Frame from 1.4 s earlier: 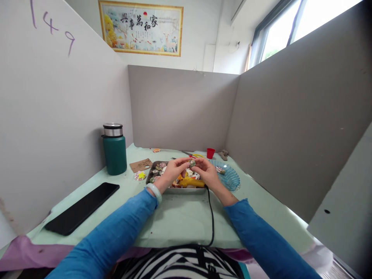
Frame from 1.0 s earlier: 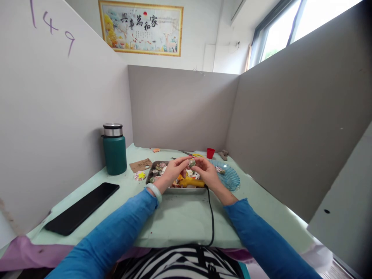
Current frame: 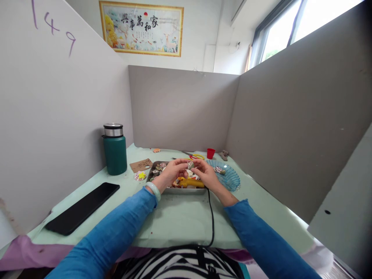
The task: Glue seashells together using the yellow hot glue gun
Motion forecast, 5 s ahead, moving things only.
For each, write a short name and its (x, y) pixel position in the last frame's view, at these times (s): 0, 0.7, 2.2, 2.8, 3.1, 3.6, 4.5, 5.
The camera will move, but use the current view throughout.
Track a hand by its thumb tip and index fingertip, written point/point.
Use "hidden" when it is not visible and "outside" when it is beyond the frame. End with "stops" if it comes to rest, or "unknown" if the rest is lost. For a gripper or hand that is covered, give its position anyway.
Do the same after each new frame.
small grey-green shell ornament: (191, 165) (193, 163) (197, 162) (227, 172) stops
right hand: (191, 168)/(191, 163) (196, 162)/(195, 160) (199, 162)/(200, 157) (227, 172)/(229, 172) (229, 171)/(229, 171) (225, 177)/(226, 174) (228, 176)/(226, 173) (231, 173)/(229, 171)

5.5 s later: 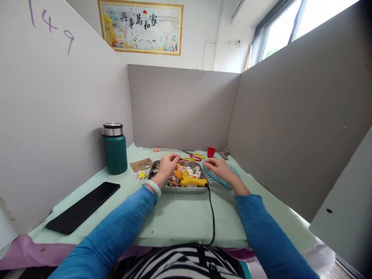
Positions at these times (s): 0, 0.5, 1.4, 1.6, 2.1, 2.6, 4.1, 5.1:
yellow hot glue gun: (191, 181) (189, 181) (189, 180) (192, 170) (197, 157) (197, 159) (197, 162) (197, 162)
orange seashell: (178, 167) (178, 167) (177, 167) (174, 160) (179, 163) stops
left hand: (180, 157)/(180, 159) (172, 164)/(175, 164) (170, 174)/(177, 169) (169, 162)/(171, 159) (179, 163)/(179, 164) (182, 164)/(182, 166) stops
right hand: (205, 164)/(205, 167) (193, 185)/(192, 179) (192, 185)/(191, 178) (194, 174)/(193, 171) (199, 160)/(198, 164) (192, 165)/(195, 171) (190, 169)/(192, 171) (189, 170)/(191, 171)

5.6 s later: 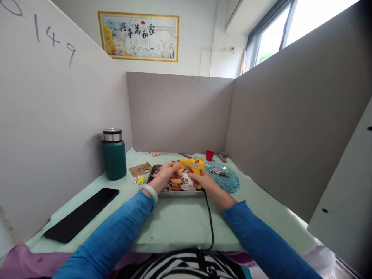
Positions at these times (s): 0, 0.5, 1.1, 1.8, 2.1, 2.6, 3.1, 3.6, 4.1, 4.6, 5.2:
orange seashell: (180, 167) (179, 168) (178, 168) (179, 168) (178, 168) (177, 168) (174, 166) stops
left hand: (182, 165)/(180, 167) (182, 166)/(180, 168) (181, 165)/(180, 168) (182, 166)/(181, 168) (181, 165)/(180, 168) (180, 163)/(179, 167) (176, 163)/(176, 165) (175, 164)/(175, 167) (173, 162)/(173, 165) (176, 165)/(177, 167) (175, 164)/(176, 166)

